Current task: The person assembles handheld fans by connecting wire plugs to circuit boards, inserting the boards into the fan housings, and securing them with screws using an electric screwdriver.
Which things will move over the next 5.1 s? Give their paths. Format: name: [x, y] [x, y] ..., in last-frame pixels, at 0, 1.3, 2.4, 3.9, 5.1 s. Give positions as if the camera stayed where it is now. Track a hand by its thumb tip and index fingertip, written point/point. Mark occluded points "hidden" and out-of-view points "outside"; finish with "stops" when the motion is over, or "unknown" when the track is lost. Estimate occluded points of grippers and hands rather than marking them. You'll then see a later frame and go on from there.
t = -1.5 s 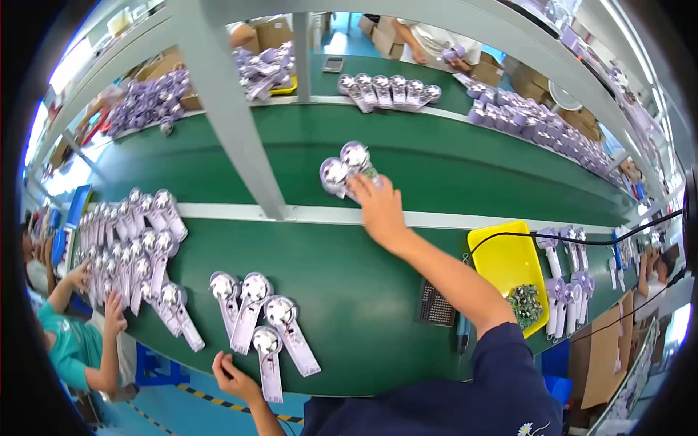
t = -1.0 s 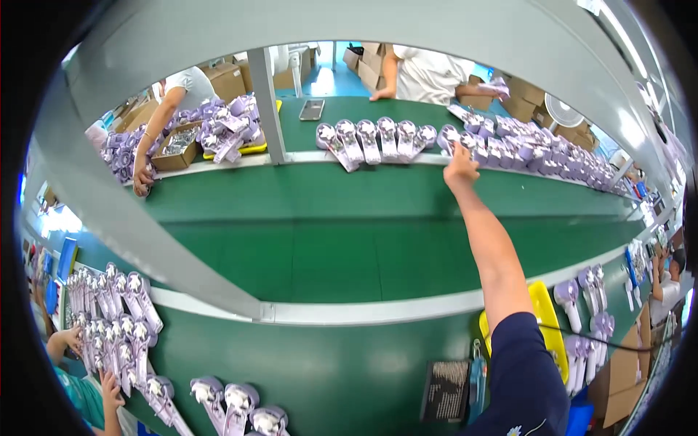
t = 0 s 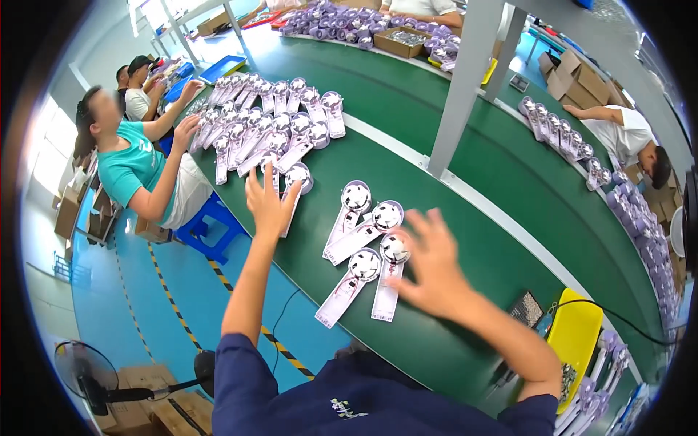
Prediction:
lilac fan housing with white blades: [390, 272] [410, 286] [437, 307] [460, 342] [460, 342]
lilac fan housing with white blades: [350, 284] [358, 304] [401, 308] stops
lilac fan housing with white blades: [292, 196] [305, 230] [345, 264] stops
small green circuit board: hidden hidden hidden [553, 369] [450, 386]
left hand: [298, 184]/[268, 162] [336, 196]/[327, 175] [398, 317]/[417, 280] [436, 354]/[460, 342] [442, 382]/[453, 375]
right hand: [389, 278]/[396, 231] [353, 277]/[369, 240] [437, 337]/[451, 324] [546, 375]/[556, 366] [440, 397]/[455, 372]

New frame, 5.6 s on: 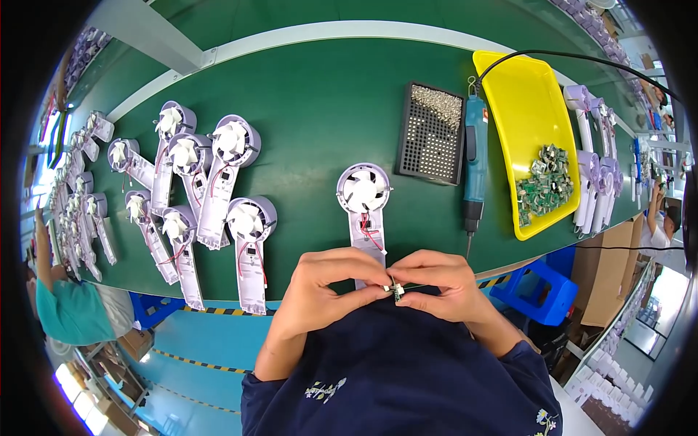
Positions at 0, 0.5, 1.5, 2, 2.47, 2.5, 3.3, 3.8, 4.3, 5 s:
small green circuit board: [395, 289] [394, 284] [402, 280] [406, 260] [392, 236] [387, 236] [374, 236] [372, 238] stops
left hand: [381, 292]/[383, 279] [382, 285]/[385, 273] [389, 279]/[386, 268] [362, 261]/[370, 221] [354, 229]/[354, 218] [351, 225]/[349, 216] [356, 227]/[350, 215] [357, 235]/[351, 224] [353, 238]/[347, 228] [353, 237]/[346, 231]
right hand: [398, 301]/[388, 272] [396, 299]/[391, 266] [402, 293]/[398, 258] [403, 272]/[403, 241] [396, 250]/[395, 220] [394, 250]/[391, 221] [385, 249]/[379, 221] [377, 237]/[401, 215] [371, 242]/[394, 217] [371, 240]/[392, 217]

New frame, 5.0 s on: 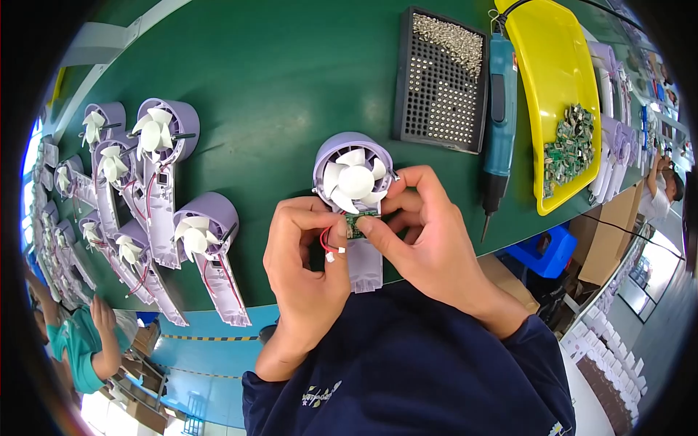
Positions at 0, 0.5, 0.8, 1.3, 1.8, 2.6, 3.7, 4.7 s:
lilac fan housing with white blades: [358, 207] [355, 206] [366, 186] [362, 166] [361, 140] stops
small green circuit board: [359, 225] [362, 219] [373, 197] [367, 174] [367, 150] stops
teal electric screwdriver: [499, 117] [499, 117] [493, 109] [624, 132] [627, 103] [615, 84] [596, 261] [583, 149]
left hand: [341, 224]/[331, 218] [355, 237]/[345, 209] [363, 215]/[354, 187] [363, 190]/[350, 162] [365, 172]/[349, 141] [367, 172]/[351, 143] [375, 165]/[365, 133] [369, 165]/[364, 130]
right hand: [364, 227]/[390, 193] [412, 188]/[438, 162] [494, 138]/[514, 118] [654, 220]/[602, 89] [654, 198]/[601, 38] [648, 172]/[562, 20] [619, 296]/[551, 224] [621, 182]/[544, 134]

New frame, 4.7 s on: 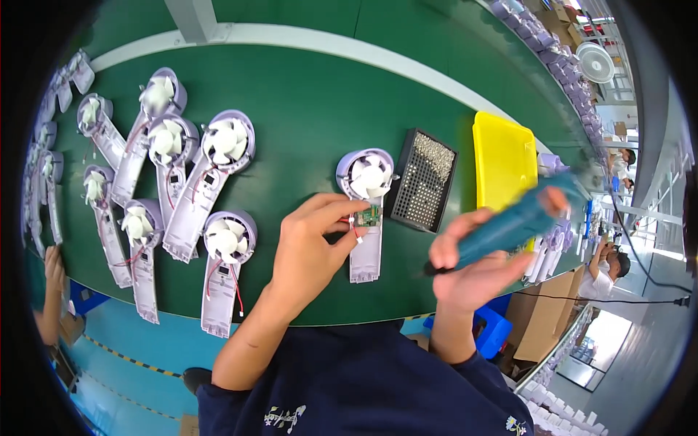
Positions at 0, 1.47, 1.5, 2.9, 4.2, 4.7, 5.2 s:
lilac fan housing with white blades: [366, 209] [421, 85] [424, 84] [452, 112] stops
small green circuit board: [368, 216] [424, 84] [425, 82] [454, 111] stops
small green circuit board: hidden hidden hidden [459, 260] [379, 296] [374, 294] [368, 295]
teal electric screwdriver: [507, 227] [531, 180] [531, 183] [514, 242] [440, 269] [436, 265] [428, 266]
left hand: [362, 227]/[366, 202] [422, 103]/[422, 82] [424, 92]/[423, 73] [443, 266]/[461, 246] [369, 303]/[368, 290] [365, 303]/[362, 290] [359, 305]/[360, 287]
right hand: [534, 245]/[482, 219] [510, 206]/[514, 197] [516, 206]/[522, 198] [462, 266]/[473, 251] [378, 309]/[386, 279] [373, 307]/[382, 276] [370, 305]/[376, 277]

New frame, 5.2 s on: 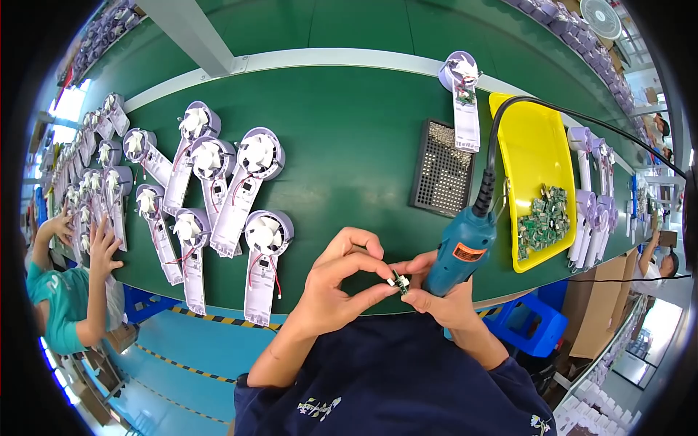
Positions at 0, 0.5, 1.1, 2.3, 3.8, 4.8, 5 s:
lilac fan housing with white blades: [263, 262] [266, 257] [327, 241] [365, 251] [370, 251] [365, 251] [364, 252]
small green circuit board: [400, 283] [393, 264] [387, 265] [391, 258] [374, 263] [366, 265] [368, 262]
teal electric screwdriver: [459, 252] [431, 233] [407, 233] [428, 200] [420, 217] [404, 211] [403, 212]
left hand: [392, 293]/[389, 274] [278, 291]/[253, 251] [323, 268]/[326, 242] [360, 259]/[359, 250] [354, 263]/[362, 251] [368, 277]/[361, 252] [367, 275]/[358, 250]
right hand: [403, 294]/[408, 266] [397, 282]/[398, 251] [392, 281]/[387, 258] [393, 276]/[386, 240] [383, 264]/[398, 245] [375, 256]/[391, 242] [378, 260]/[391, 243]

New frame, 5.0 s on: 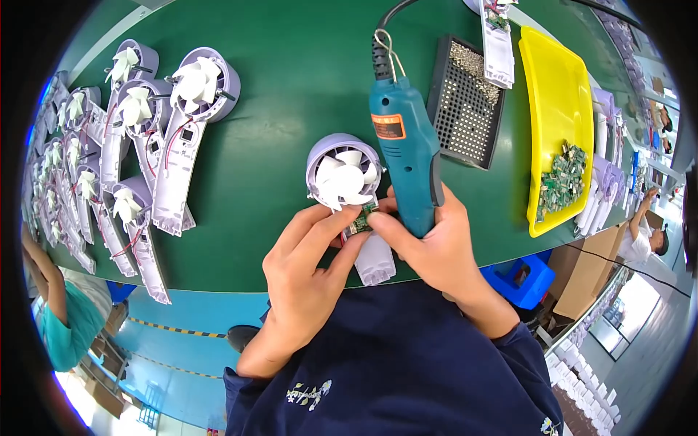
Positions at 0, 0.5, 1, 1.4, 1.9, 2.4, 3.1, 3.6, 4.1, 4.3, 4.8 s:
lilac fan housing with white blades: [356, 207] [359, 199] [378, 169] [377, 170] [378, 171] [379, 169] [387, 163] [385, 162] [366, 152] [350, 123] outside
small green circuit board: [361, 220] [365, 211] [382, 180] [382, 183] [383, 183] [384, 180] [392, 172] [391, 170] [367, 161] [353, 131] outside
teal electric screwdriver: [408, 155] [410, 148] [628, 181] [612, 143] [609, 143] [603, 154] [583, 292] [566, 314] [567, 232] [546, 222] [605, 176]
left hand: [359, 235]/[348, 206] [360, 225]/[353, 199] [382, 195]/[373, 166] [384, 199]/[371, 168] [383, 199]/[370, 168] [385, 197]/[374, 166] [392, 188]/[382, 159] [391, 187]/[383, 158] [360, 164]/[364, 145] [342, 132]/[349, 113] outside
right hand: [375, 218]/[390, 194] [381, 211]/[389, 188] [641, 238]/[637, 116] [625, 216]/[583, 88] [624, 220]/[578, 87] [618, 218]/[572, 94] [566, 282]/[543, 250] [507, 284]/[497, 258] [580, 257]/[540, 221] [560, 238]/[516, 215] [584, 187]/[575, 169]

